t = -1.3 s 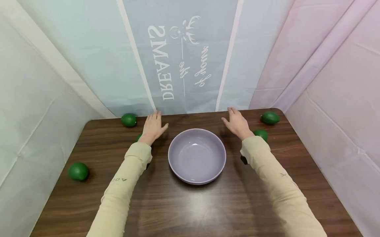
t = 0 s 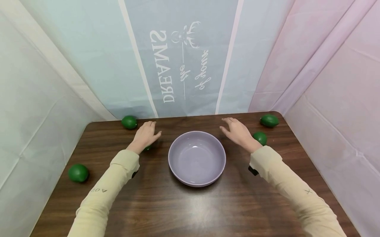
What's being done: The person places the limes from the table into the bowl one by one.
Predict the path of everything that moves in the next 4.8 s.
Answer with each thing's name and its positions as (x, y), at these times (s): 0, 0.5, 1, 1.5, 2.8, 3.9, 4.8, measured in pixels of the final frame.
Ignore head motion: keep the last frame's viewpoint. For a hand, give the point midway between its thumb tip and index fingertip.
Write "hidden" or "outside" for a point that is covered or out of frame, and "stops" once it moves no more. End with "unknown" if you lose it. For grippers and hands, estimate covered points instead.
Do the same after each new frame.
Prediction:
left hand: (159, 127) (156, 128) (155, 132) (153, 136) (151, 140) (150, 143) (150, 144)
right hand: (224, 123) (223, 126) (222, 130) (220, 134) (218, 139) stops

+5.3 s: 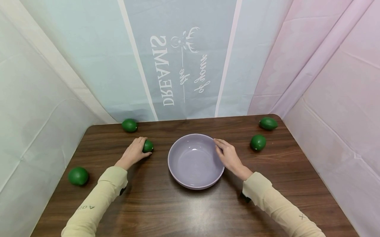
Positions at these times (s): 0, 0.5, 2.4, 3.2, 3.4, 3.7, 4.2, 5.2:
green lime: (147, 146) (147, 146) (153, 143) (159, 143) (160, 144) (162, 144) (164, 144) (172, 144)
left hand: (150, 146) (150, 147) (158, 143) (163, 143) (165, 143) (167, 144) (170, 145) (178, 145)

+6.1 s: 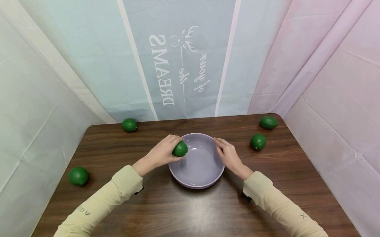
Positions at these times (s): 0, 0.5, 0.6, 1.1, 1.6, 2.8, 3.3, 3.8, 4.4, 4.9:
green lime: (180, 149) (183, 152) (183, 153) (186, 156) (187, 160) (187, 167) stops
left hand: (185, 150) (189, 153) (189, 154) (192, 158) (192, 164) (192, 171) (192, 167) (189, 162) (180, 157) (172, 156)

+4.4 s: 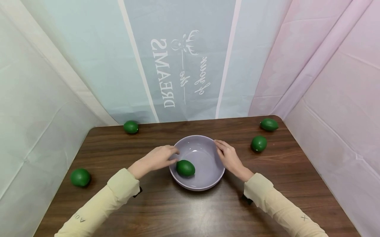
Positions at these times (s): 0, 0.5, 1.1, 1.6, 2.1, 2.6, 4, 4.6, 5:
left hand: (181, 159) (172, 157) (164, 156) (159, 155) (152, 155) (146, 155) (124, 153) (115, 153) (106, 153)

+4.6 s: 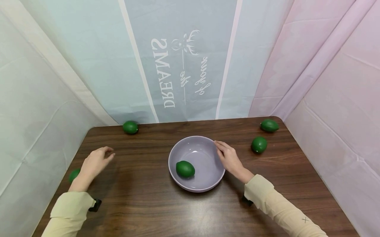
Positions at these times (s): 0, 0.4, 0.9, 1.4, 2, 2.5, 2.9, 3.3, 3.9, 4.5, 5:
left hand: (114, 154) (105, 154) (97, 156) (88, 159) (81, 161) (76, 168) (77, 172) (77, 173) (77, 175) (80, 173) (81, 174)

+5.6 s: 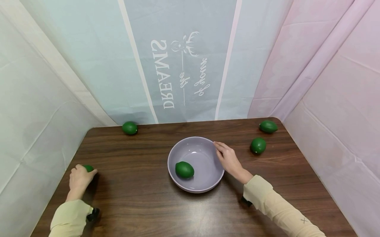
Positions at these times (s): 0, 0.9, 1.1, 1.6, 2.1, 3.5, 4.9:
green lime: (86, 172) (95, 164) (97, 162) (103, 158) (109, 155) (129, 150) (148, 150)
left hand: (86, 171) (97, 163) (100, 161) (105, 157) (111, 155) (134, 149) (154, 148)

